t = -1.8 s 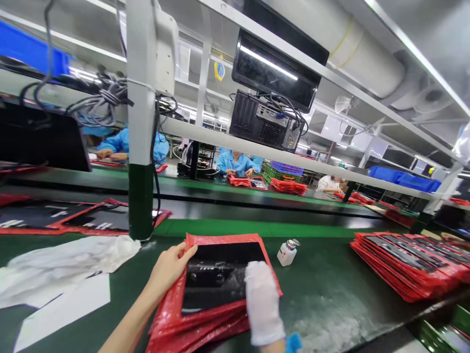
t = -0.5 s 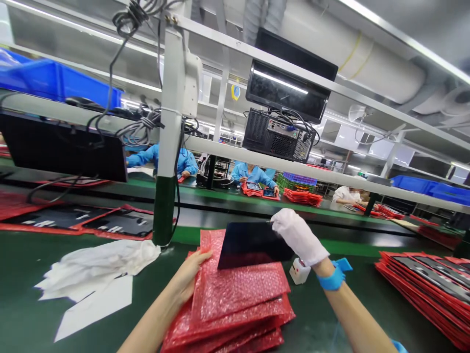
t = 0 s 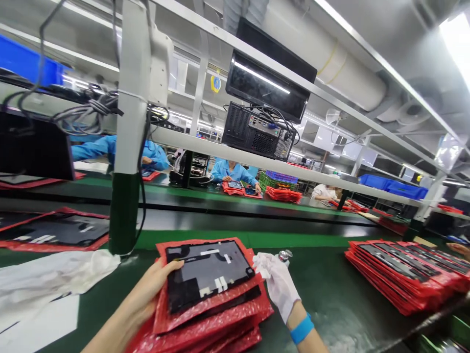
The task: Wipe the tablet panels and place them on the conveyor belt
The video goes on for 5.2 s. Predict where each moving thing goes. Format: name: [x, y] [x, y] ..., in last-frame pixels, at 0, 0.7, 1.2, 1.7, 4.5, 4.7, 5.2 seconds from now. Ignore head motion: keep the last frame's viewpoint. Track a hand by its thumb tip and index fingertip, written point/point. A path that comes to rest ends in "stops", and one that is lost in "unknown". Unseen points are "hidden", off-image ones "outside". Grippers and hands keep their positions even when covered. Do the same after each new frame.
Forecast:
black tablet panel: [209, 274] [206, 275] [201, 276] [205, 269] [182, 227] stops
black tablet panel: hidden hidden hidden hidden [216, 285] [208, 290] [219, 281]
red bubble wrap sleeve: [207, 284] [208, 283] [199, 285] [203, 277] [181, 230] stops
small white wiping cloth: [262, 264] [285, 252] [226, 244] [244, 238] hidden [223, 291] [230, 243]
left hand: [187, 263]/[189, 253] [187, 264]/[186, 252] [191, 261]/[190, 242] [190, 255]/[189, 238] [177, 269]/[157, 286] [182, 262]/[164, 278] [199, 254]/[185, 237]
right hand: [260, 259]/[255, 261] [285, 252]/[282, 255] [214, 245]/[208, 245] [247, 231]/[242, 234] unknown

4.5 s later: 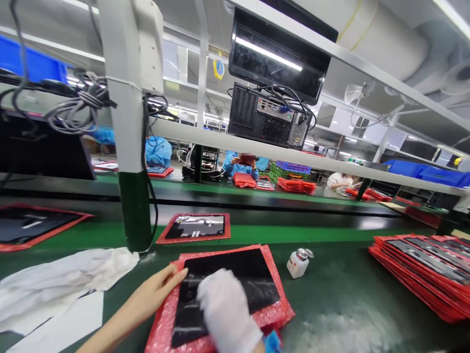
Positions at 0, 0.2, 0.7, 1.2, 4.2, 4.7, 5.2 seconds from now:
black tablet panel: [231, 284] [224, 293] [234, 286] [230, 257] [182, 233] stops
black tablet panel: hidden hidden hidden hidden [229, 295] [227, 296] [238, 324]
red bubble wrap sleeve: [224, 294] [220, 301] [229, 297] [227, 308] [181, 235] stops
red bubble wrap sleeve: hidden hidden hidden hidden [221, 300] [219, 301] [209, 313]
small white wiping cloth: hidden [240, 290] [243, 242] [271, 248] [177, 304] [213, 268] [244, 263]
left hand: [190, 271]/[172, 287] [194, 265]/[178, 280] [210, 258]/[196, 237] [203, 261]/[210, 256] [190, 270]/[174, 288] [199, 266]/[193, 258] [202, 273]/[208, 260]

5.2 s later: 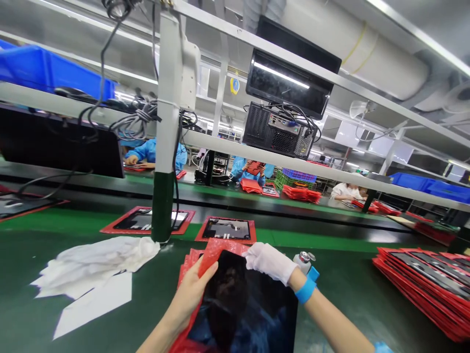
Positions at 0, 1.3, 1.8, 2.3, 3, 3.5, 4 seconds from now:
black tablet panel: [246, 306] [212, 286] [209, 286] [215, 290] [247, 237] [255, 212] [214, 222]
red bubble wrap sleeve: [222, 294] [208, 303] [209, 298] [215, 301] [242, 247] [252, 221] [213, 226]
small white wiping cloth: [252, 256] [210, 299] [209, 249] [249, 290] [266, 262] [271, 264] [276, 266]
left hand: [218, 259]/[221, 251] [196, 274]/[203, 262] [197, 279]/[198, 263] [203, 282]/[201, 261] [230, 238]/[225, 230] [239, 210]/[239, 209] [228, 207]/[229, 207]
right hand: [250, 262]/[255, 263] [210, 304]/[201, 297] [215, 249]/[208, 259] [243, 278]/[237, 271] [268, 262]/[256, 255] unknown

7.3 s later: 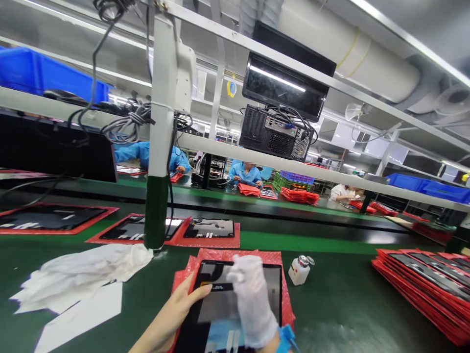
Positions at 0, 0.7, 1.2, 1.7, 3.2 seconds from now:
black tablet panel: [228, 306] [228, 305] [230, 304] [228, 301] [243, 229]
red bubble wrap sleeve: [228, 299] [228, 302] [232, 300] [231, 298] [244, 231]
small white wiping cloth: [236, 270] [263, 271] [251, 309] hidden [261, 278]
left hand: [212, 281]/[215, 265] [215, 277]/[213, 264] [216, 277]/[213, 263] [216, 275]/[214, 261] [228, 211]/[224, 212]
right hand: [241, 269]/[235, 261] [267, 282]/[258, 273] [246, 300]/[242, 293] unknown

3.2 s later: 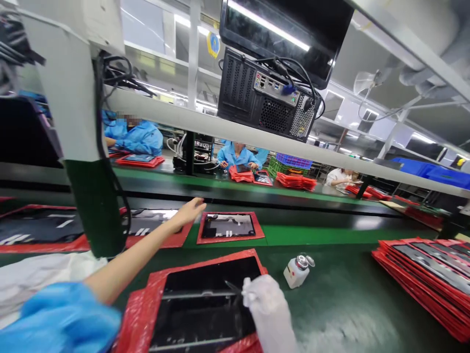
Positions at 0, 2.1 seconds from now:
black tablet panel: [207, 304] [216, 323]
red bubble wrap sleeve: [202, 306] [195, 352]
small white wiping cloth: [250, 290] outside
left hand: [208, 205]/[204, 207] [177, 302]/[190, 286]
right hand: [239, 291]/[231, 298] outside

